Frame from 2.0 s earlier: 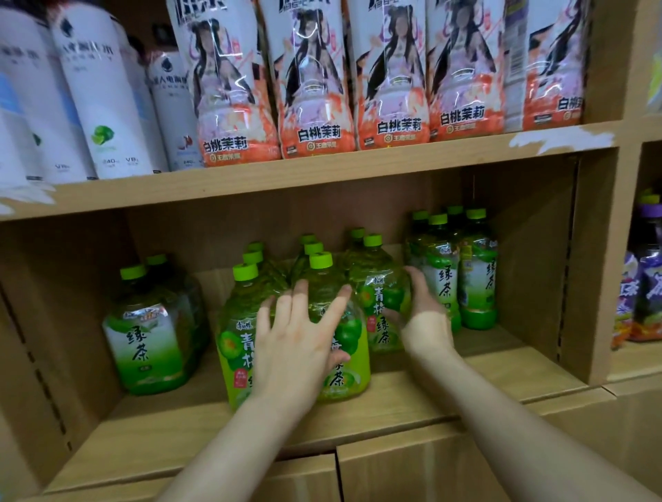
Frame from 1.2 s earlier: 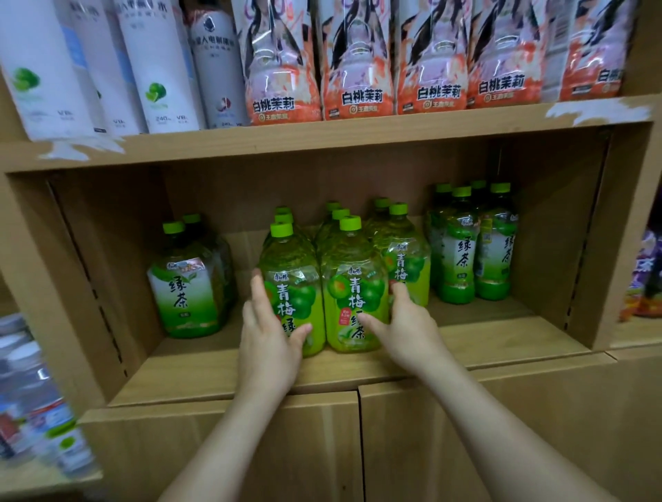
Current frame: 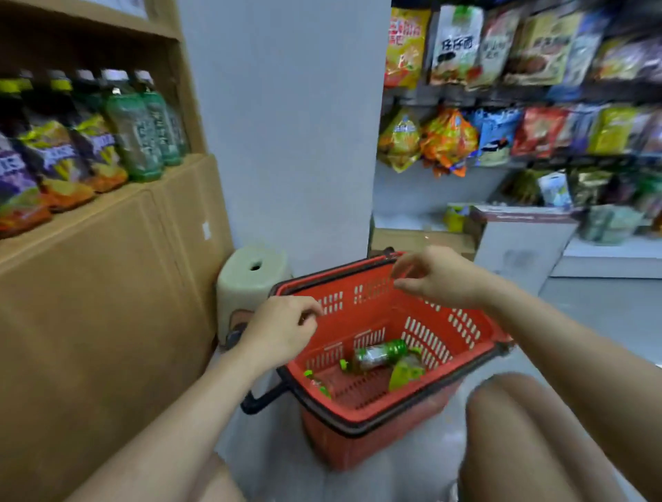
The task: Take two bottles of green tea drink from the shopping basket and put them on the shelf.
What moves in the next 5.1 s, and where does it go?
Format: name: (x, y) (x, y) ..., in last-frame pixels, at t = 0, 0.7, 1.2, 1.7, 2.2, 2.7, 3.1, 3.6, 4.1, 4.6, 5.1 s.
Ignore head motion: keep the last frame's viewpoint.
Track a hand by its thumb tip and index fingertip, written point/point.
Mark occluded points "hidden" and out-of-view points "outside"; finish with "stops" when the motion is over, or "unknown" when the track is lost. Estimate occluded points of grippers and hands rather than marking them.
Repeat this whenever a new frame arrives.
slim dark green tea bottle with white-green label: (376, 356) (376, 356) (394, 346) (416, 359) (416, 340) (415, 339) (385, 298) (231, 256) outside outside outside
slim lime-green plum tea bottle: (319, 385) (319, 385) (319, 385) (319, 385) (350, 395) (377, 333) (367, 290) (153, 290) outside outside outside
left hand: (314, 313)/(327, 313) (366, 364)/(362, 350) (377, 353)/(369, 342) (383, 325)/(378, 319) (352, 384)/(333, 365) (381, 344)/(376, 328) (375, 290)/(362, 281) (205, 267)/(147, 223) outside outside outside
right hand: (394, 284)/(392, 283) (398, 324)/(396, 305) (404, 337)/(401, 310) (389, 340)/(393, 319) (388, 315)/(399, 300) (388, 310)/(397, 300) (375, 268)/(373, 253) (189, 208)/(188, 195) outside outside outside

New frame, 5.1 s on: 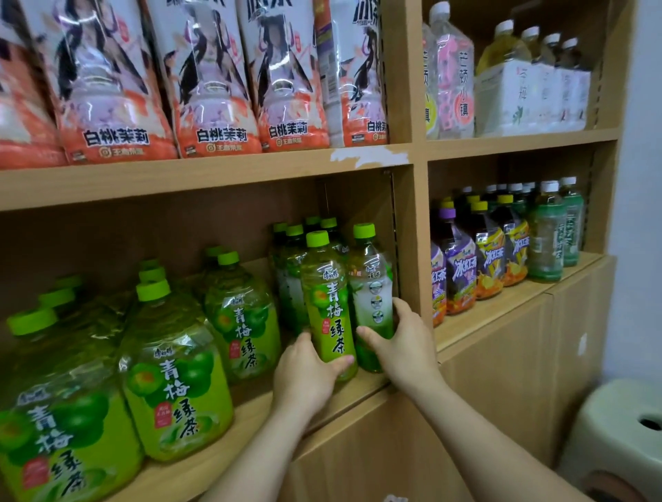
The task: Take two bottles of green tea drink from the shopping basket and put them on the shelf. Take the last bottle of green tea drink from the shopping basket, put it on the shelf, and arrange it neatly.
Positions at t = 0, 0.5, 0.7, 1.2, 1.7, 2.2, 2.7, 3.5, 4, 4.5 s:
slim dark green tea bottle with white-green label: (371, 298) (362, 296) (363, 298) (357, 284) (356, 280) (383, 288) stops
slim lime-green plum tea bottle: (329, 307) (318, 297) (319, 301) (321, 296) (321, 290) (323, 284) stops
left hand: (356, 353)/(323, 338) (340, 337)/(300, 311) (342, 335)/(304, 314) (333, 327)/(300, 311) (337, 321)/(308, 311) (383, 307)/(370, 286) outside outside outside unknown
right hand: (356, 329)/(381, 302) (359, 333)/(368, 308) (349, 327)/(380, 294) (353, 308)/(376, 279) (363, 307)/(376, 274) (434, 335)/(425, 300) outside outside outside outside

